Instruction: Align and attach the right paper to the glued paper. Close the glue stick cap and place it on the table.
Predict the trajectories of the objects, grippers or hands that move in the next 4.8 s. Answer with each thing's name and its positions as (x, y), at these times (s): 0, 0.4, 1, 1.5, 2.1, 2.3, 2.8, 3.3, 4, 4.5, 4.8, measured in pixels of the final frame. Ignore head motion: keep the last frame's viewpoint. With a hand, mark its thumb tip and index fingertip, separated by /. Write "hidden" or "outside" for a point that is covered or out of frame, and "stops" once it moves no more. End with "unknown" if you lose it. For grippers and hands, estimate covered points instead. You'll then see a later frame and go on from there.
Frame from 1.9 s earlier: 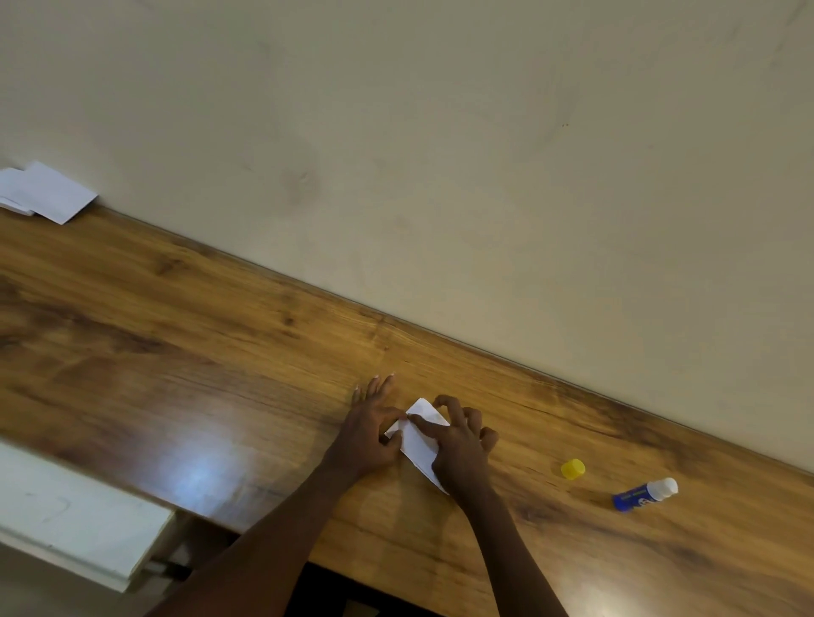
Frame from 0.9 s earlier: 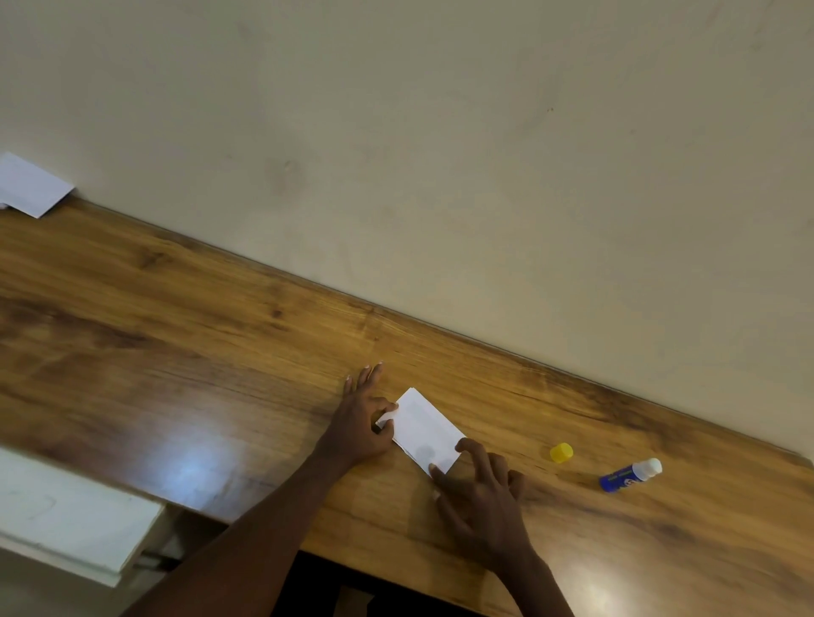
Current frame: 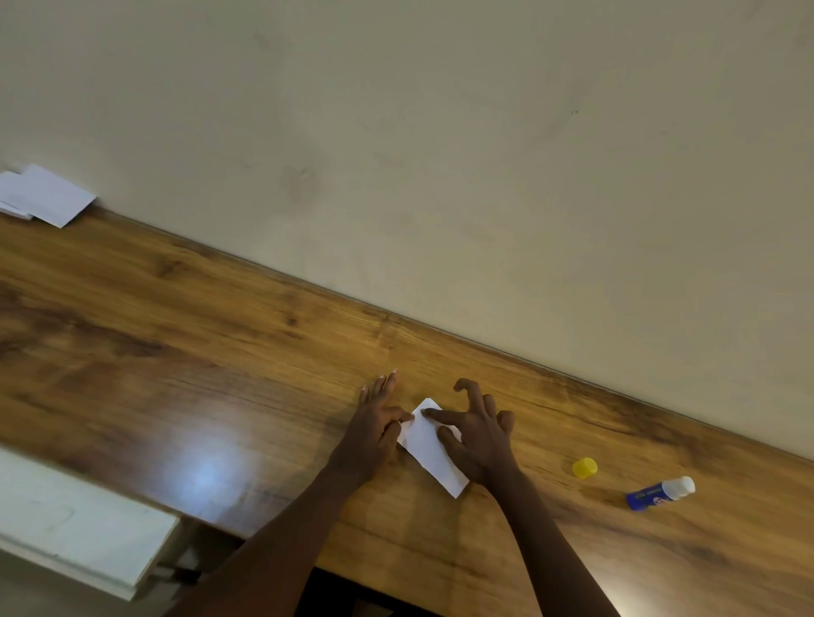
white glued paper: (438, 447) (438, 447) (438, 447) (440, 445) (470, 393) (463, 382) (461, 388) stops
blue glue stick: (659, 494) (659, 494) (659, 494) (659, 494) (659, 494) (659, 494) (659, 494) (659, 494) (705, 421) (812, 99) (775, 14)
yellow glue stick cap: (584, 468) (584, 468) (584, 468) (584, 468) (584, 468) (584, 468) (584, 468) (584, 468) (593, 357) (631, 55) outside
left hand: (396, 410)/(410, 409) (408, 421)/(412, 409) (412, 422)/(412, 409) (412, 424)/(411, 410) (413, 416)/(401, 379) (414, 419)/(403, 380) (418, 410)/(401, 369) (596, 482)/(579, 417) (600, 368)/(595, 338) (668, 58)/(622, 83) outside
right hand: (439, 420)/(426, 403) (459, 443)/(452, 419) (451, 477)/(442, 458) (455, 437)/(473, 437) (480, 402)/(492, 394) (464, 393)/(480, 388) (483, 399)/(518, 380) (672, 468)/(726, 458) (671, 397)/(672, 417) (738, 82)/(729, 159) outside/(663, 65)

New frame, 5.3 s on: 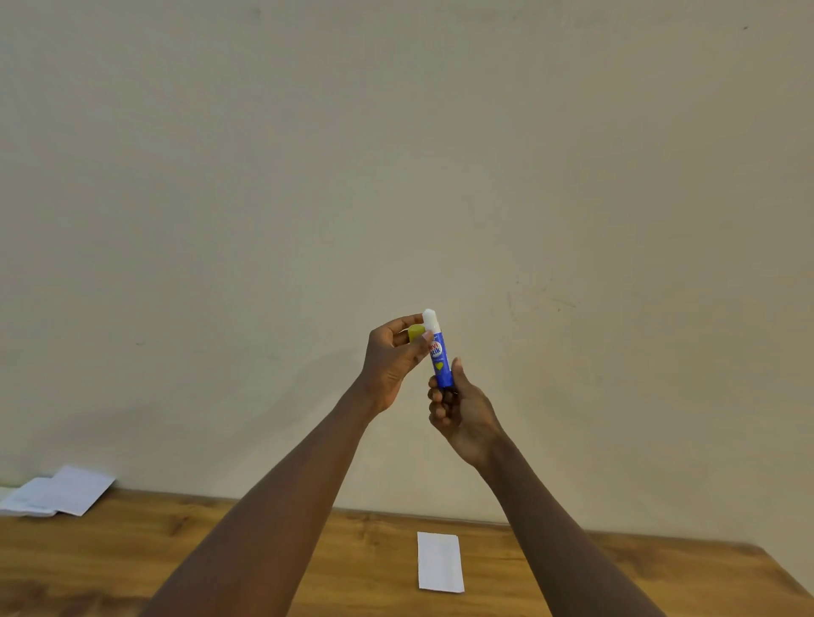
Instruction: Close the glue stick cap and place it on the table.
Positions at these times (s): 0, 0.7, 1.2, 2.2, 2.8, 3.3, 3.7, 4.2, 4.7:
blue glue stick: (438, 352) (439, 348) (434, 345) (444, 346) (445, 352) (447, 356) (451, 357) (456, 352) (446, 347)
right hand: (456, 358)/(425, 384) (458, 358)/(434, 365) (455, 360)/(429, 370) (473, 360)/(441, 375) (472, 358)/(436, 374) (438, 373)/(453, 376) (465, 370)/(440, 382) (476, 363)/(439, 376) (465, 361)/(442, 369)

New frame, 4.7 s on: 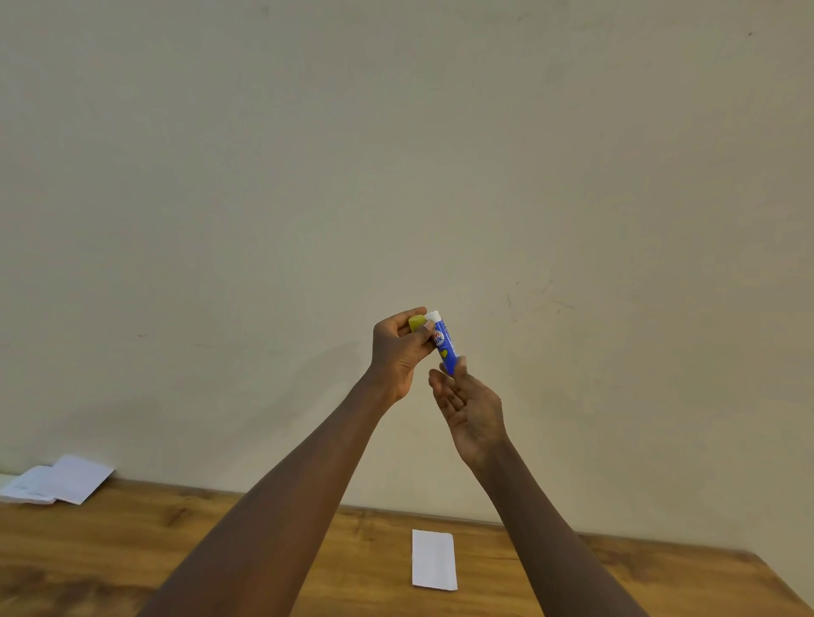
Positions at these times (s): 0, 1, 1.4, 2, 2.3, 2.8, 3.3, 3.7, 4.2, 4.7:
blue glue stick: (444, 343) (448, 348) (442, 354) (444, 367) (445, 375) (442, 379) (437, 408) (441, 454) (514, 533) (512, 553)
yellow glue stick cap: (417, 323) (421, 323) (426, 317) (426, 334) (432, 340) (432, 344) (436, 374) (437, 430) (517, 517) (516, 540)
left hand: (433, 327)/(427, 316) (428, 323)/(423, 314) (427, 315)/(429, 307) (436, 335)/(442, 330) (438, 342)/(443, 343) (439, 346)/(445, 356) (442, 376)/(435, 364) (445, 429)/(432, 410) (426, 522)/(411, 497) (421, 558)/(409, 528)
right hand: (463, 359)/(440, 366) (447, 376)/(454, 367) (446, 381)/(453, 372) (447, 394)/(450, 384) (449, 401)/(451, 391) (444, 404)/(448, 394) (430, 419)/(428, 419) (439, 468)/(441, 454) (504, 547)/(510, 533) (502, 563)/(511, 551)

